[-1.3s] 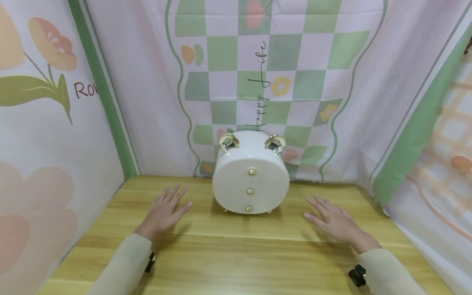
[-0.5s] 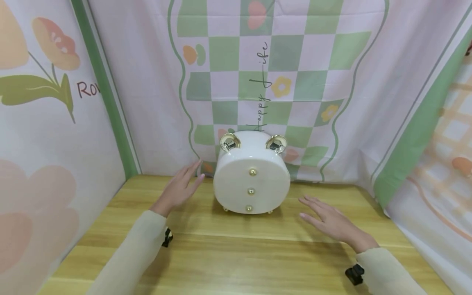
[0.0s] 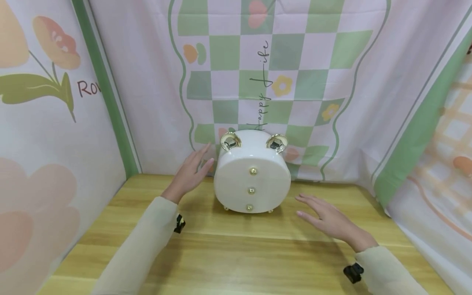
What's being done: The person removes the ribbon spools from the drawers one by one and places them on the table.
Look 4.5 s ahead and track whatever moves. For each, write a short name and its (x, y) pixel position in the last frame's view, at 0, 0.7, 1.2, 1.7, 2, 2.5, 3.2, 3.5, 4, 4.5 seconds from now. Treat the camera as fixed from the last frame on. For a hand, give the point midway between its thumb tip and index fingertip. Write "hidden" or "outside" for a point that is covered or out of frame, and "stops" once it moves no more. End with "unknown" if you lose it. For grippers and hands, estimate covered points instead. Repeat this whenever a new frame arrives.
left hand: (222, 150) (235, 143) stops
right hand: (306, 204) (300, 200) (292, 193) (280, 183) (271, 177) (263, 174) (262, 173) (263, 174) (264, 176) (263, 184)

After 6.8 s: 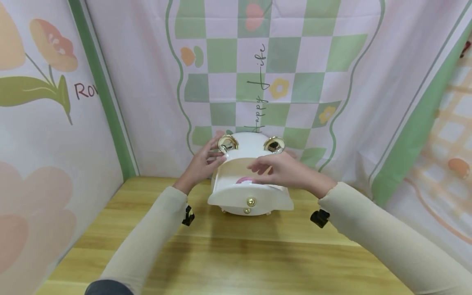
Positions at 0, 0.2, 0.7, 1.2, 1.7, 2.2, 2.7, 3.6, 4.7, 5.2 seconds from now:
pink ribbon spool: (248, 182) (248, 182) (248, 182) (248, 181) (246, 179) (251, 173) (266, 171) (319, 179) (315, 208) (313, 213)
right hand: (260, 176) (261, 179) (259, 183) (258, 182) (256, 180) (263, 173) (277, 171) (329, 178) (324, 206) (322, 212)

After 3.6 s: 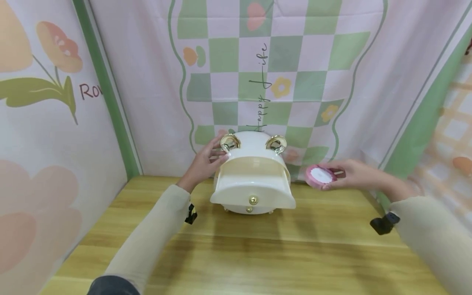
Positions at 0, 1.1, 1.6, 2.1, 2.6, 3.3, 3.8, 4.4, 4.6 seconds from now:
pink ribbon spool: (321, 177) (316, 206) (315, 212) stops
right hand: (331, 177) (326, 205) (324, 211) (324, 212) (326, 204) (327, 193) (319, 188) (310, 189) (305, 191)

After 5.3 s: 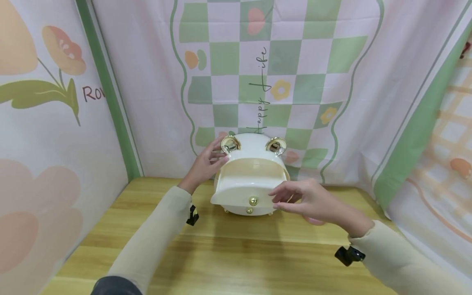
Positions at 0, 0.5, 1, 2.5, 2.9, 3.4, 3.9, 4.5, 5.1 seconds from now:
white arched drawer with gold knob: (253, 192) (253, 192) (253, 192) (253, 177) (253, 175) stops
right hand: (283, 202) (268, 206) (263, 204) (263, 185) (262, 181) (262, 177) (263, 175) (263, 175) (264, 182)

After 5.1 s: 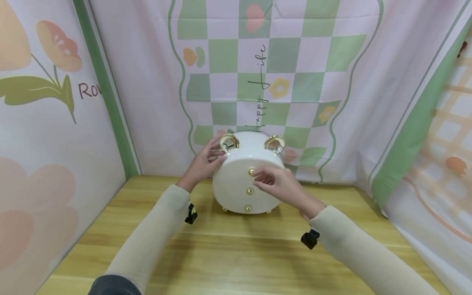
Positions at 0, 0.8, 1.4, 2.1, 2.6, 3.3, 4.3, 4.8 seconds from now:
white rectangular drawer with gold knob: (250, 191) (250, 191) (250, 191) (250, 192) (250, 193) (251, 196) (253, 204) (253, 207)
right hand: (263, 180) (262, 192) (258, 193) (257, 194) (257, 196) (259, 203) (262, 217) (261, 219)

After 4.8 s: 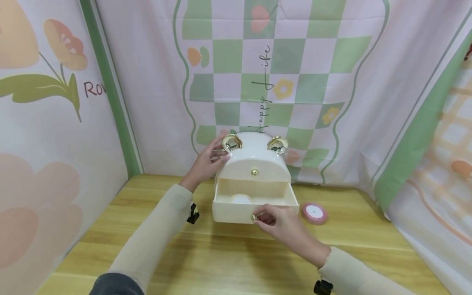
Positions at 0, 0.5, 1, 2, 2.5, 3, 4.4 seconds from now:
right hand: (264, 220) (264, 223) (265, 228) (269, 210) (261, 191) (250, 191) (248, 209)

